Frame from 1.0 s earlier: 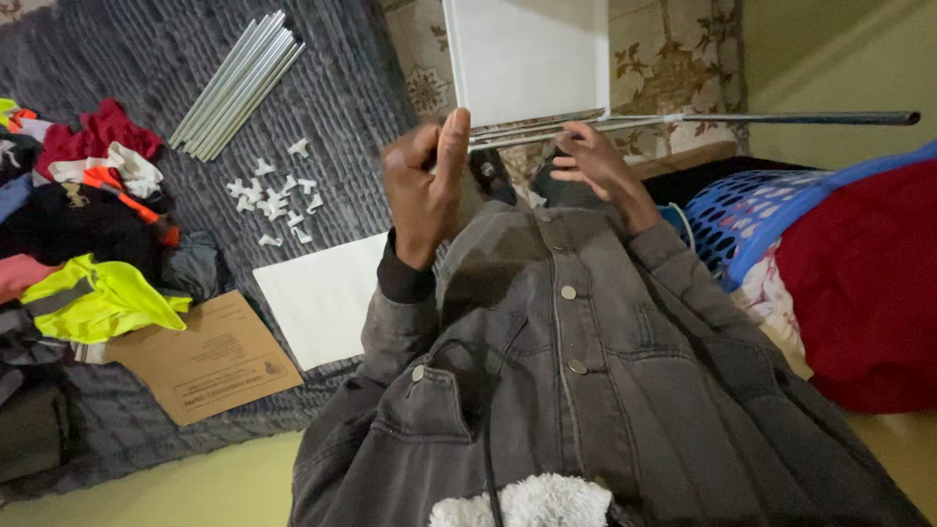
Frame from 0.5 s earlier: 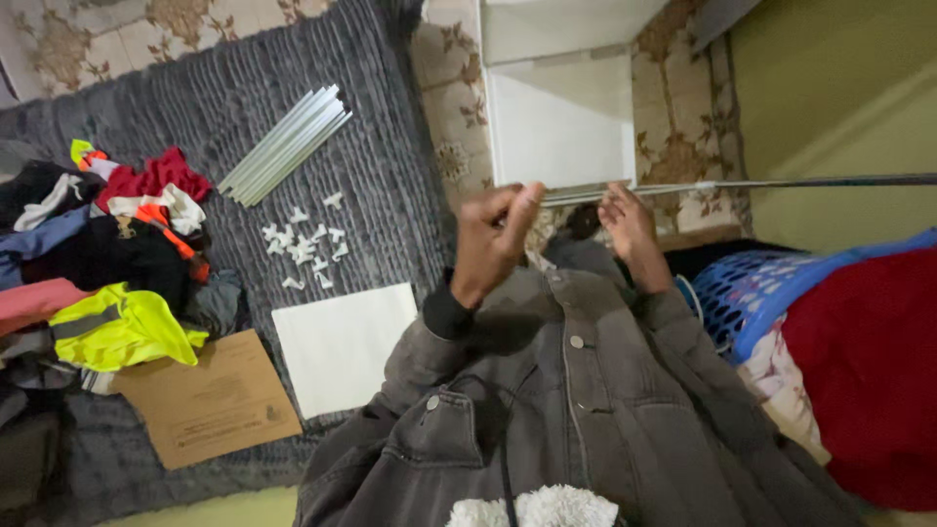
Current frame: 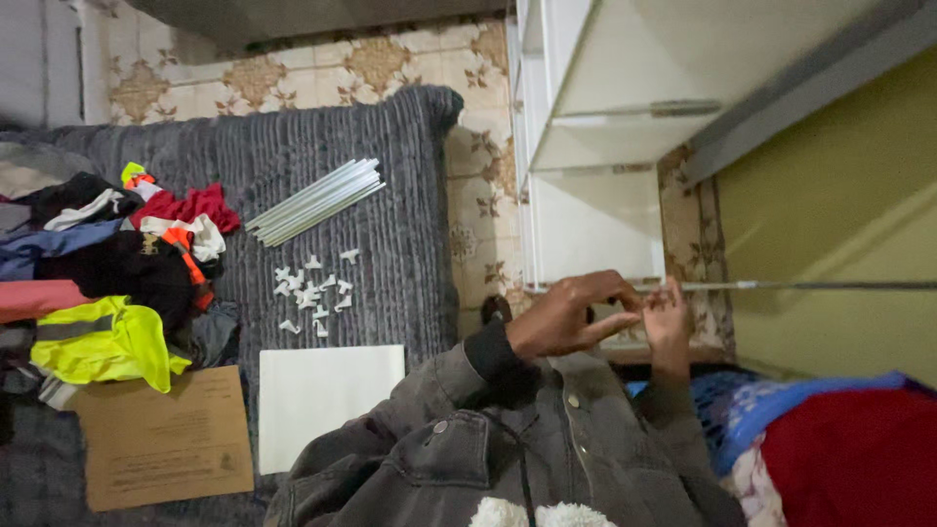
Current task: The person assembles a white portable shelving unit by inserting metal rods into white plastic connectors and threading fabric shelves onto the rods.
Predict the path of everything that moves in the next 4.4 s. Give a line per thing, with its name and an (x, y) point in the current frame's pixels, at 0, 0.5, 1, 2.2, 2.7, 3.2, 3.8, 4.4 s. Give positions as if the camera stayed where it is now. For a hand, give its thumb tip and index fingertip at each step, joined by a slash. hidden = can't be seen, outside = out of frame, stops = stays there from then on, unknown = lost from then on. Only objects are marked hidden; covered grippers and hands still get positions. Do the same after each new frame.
left hand: (634, 322)/(634, 307) (619, 327)/(620, 313) (562, 293)/(568, 280) (405, 342)/(407, 335) (461, 364)/(461, 354) (416, 406)/(418, 396) (276, 445)/(270, 425) (228, 480)/(236, 466)
right hand: (676, 276)/(668, 275) (678, 259)/(671, 245) (578, 303)/(575, 286) (485, 326)/(473, 321) (485, 357)/(482, 357) (420, 385)/(428, 380) (315, 427)/(328, 422) (268, 449)/(282, 449)

